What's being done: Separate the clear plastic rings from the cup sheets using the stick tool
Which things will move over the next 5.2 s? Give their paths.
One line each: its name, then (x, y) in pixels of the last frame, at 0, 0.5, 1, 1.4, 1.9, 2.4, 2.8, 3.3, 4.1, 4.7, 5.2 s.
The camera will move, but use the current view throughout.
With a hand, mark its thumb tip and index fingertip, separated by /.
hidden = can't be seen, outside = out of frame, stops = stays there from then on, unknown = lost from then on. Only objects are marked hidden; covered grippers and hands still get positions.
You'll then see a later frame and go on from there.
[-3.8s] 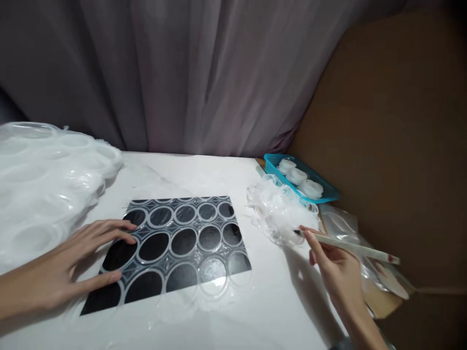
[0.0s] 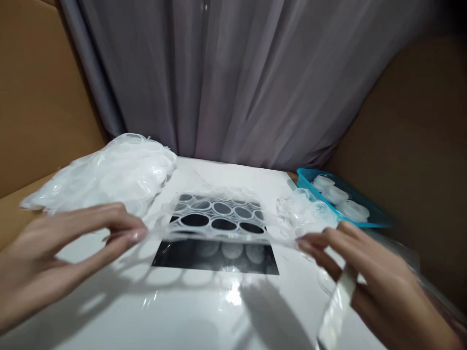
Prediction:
white stick tool: (337, 305) (321, 267) (311, 245) (296, 238) (287, 231) (295, 270) (297, 219) (264, 229) (282, 212) (243, 223) (243, 224)
clear plastic sheet with rings: (217, 216) (218, 235) (218, 251) (216, 249) (214, 251) (211, 251) (213, 250) (214, 253) (214, 257) stops
small bunch of clear plastic cutouts: hidden hidden hidden hidden hidden hidden (258, 215) (238, 239) (258, 186) (214, 235) (214, 238)

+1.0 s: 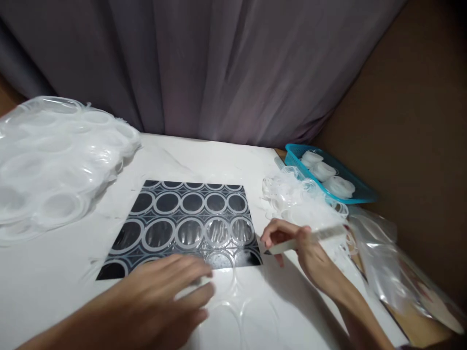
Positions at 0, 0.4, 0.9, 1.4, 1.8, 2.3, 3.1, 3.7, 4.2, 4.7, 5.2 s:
white stick tool: (303, 240) (283, 226) (273, 218) (281, 264) (285, 204) (247, 219) (268, 198) (220, 214) (220, 216) (216, 244) (231, 218)
small bunch of clear plastic cutouts: hidden hidden hidden hidden (240, 202) (216, 233) (239, 167) (185, 231) (184, 235) (181, 238) (194, 201)
left hand: (198, 302)/(214, 289) (241, 272)/(248, 250) (241, 272)/(249, 249) (244, 280)/(250, 257) (228, 282)/(240, 254) (215, 277)/(223, 250) (216, 301)/(225, 255) (182, 249)/(190, 218) (184, 248)/(190, 217) (183, 248)/(190, 215) (187, 250)/(189, 211)
right hand: (306, 227)/(266, 249) (256, 233)/(254, 233) (253, 232)/(252, 236) (257, 237)/(240, 225) (254, 200)/(249, 199) (225, 233)/(225, 236) (248, 179)/(240, 166) (196, 230)/(196, 226) (194, 234)/(195, 234) (196, 250)/(182, 244) (214, 205)/(195, 193)

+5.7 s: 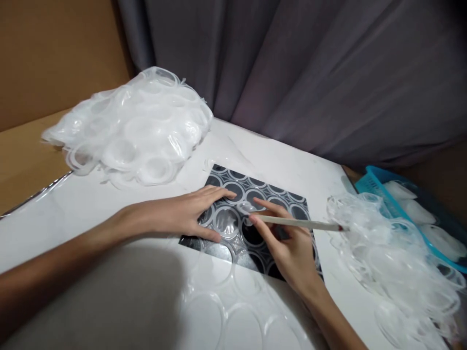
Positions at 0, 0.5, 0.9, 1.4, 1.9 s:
white stick tool: (298, 223) (268, 217) (250, 290) (331, 227) (244, 204)
small bunch of clear plastic cutouts: (244, 208) (226, 221) (224, 221) (283, 175) (201, 207)
left hand: (225, 241)/(238, 194) (222, 239)/(238, 199) (222, 242)/(237, 195) (217, 244)/(235, 188) (190, 235)/(220, 185)
right hand: (255, 218)/(253, 206) (234, 227)/(237, 225) (240, 248)/(224, 230) (283, 191)/(282, 178) (210, 210)/(213, 210)

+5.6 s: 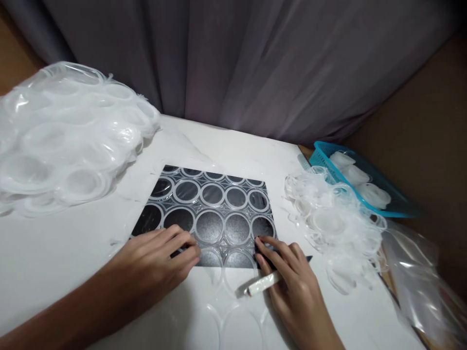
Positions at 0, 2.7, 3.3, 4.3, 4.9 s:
white stick tool: (271, 279) (320, 250) (300, 218) (308, 196) (295, 191)
clear plastic sheet with rings: (208, 238) hidden (215, 223) (208, 223) (210, 222)
right hand: (264, 263)/(254, 242) (305, 230)/(297, 237) (287, 202)/(271, 195) (280, 199)/(275, 198) (274, 200)/(271, 202)

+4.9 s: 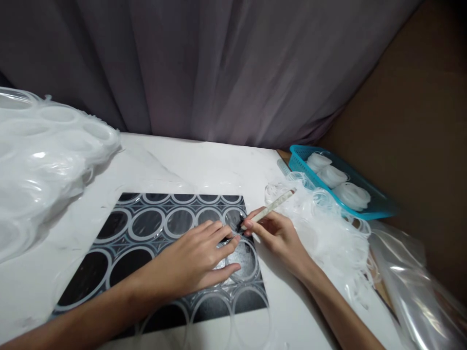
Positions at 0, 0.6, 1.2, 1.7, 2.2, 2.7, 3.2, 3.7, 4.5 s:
white stick tool: (269, 208) (275, 253) (260, 204) (240, 211) (246, 215) (240, 256) (259, 188) (223, 206) (210, 208)
clear plastic sheet with rings: (171, 262) (171, 266) (170, 267) (170, 265) (173, 265) (173, 267) (167, 271) (178, 267) (171, 269)
small bunch of clear plastic cutouts: hidden hidden (219, 203) (204, 226) (206, 225) (203, 227) (235, 157) (183, 221) (170, 227)
left hand: (238, 266)/(243, 241) (242, 274)/(240, 247) (208, 274)/(217, 241) (202, 270)/(210, 240) (202, 271)/(210, 240) (203, 273)/(211, 247) (204, 279)/(215, 243) (160, 282)/(177, 245) (158, 282)/(174, 243)
right hand: (247, 222)/(245, 223) (249, 230)/(234, 212) (230, 206)/(226, 202) (215, 225)/(216, 226) (219, 228)/(217, 229) (219, 244)/(201, 237) (235, 176)/(222, 168) (190, 213)/(188, 208) (179, 225)/(181, 228)

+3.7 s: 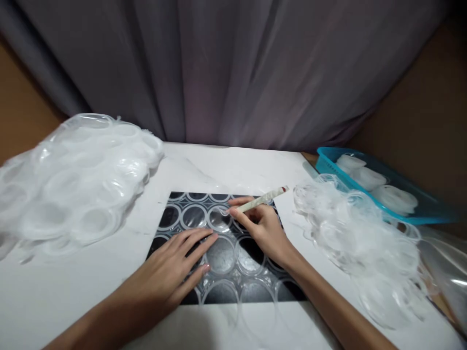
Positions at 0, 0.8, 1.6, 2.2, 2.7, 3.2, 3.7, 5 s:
white stick tool: (257, 202) (246, 204) (243, 234) (254, 216) (253, 183) (215, 199) (211, 229) (183, 195)
clear plastic sheet with rings: (220, 255) (215, 255) (212, 255) (214, 256) (213, 257) (211, 257) (212, 259) (208, 258)
small bunch of clear plastic cutouts: (223, 215) (212, 220) (207, 218) (215, 203) (213, 189) (183, 220) (180, 227) (153, 216)
left hand: (207, 266)/(217, 236) (205, 266)/(215, 233) (208, 271)/(215, 237) (215, 275)/(215, 232) (212, 276)/(212, 242) (203, 273)/(189, 233) (206, 274)/(190, 240) (206, 278)/(172, 234)
right hand: (229, 208)/(224, 205) (221, 218)/(220, 222) (223, 229)/(205, 222) (228, 210)/(218, 204) (224, 185)/(222, 179) (190, 216)/(192, 220) (194, 232)/(182, 230) (158, 213)/(164, 201)

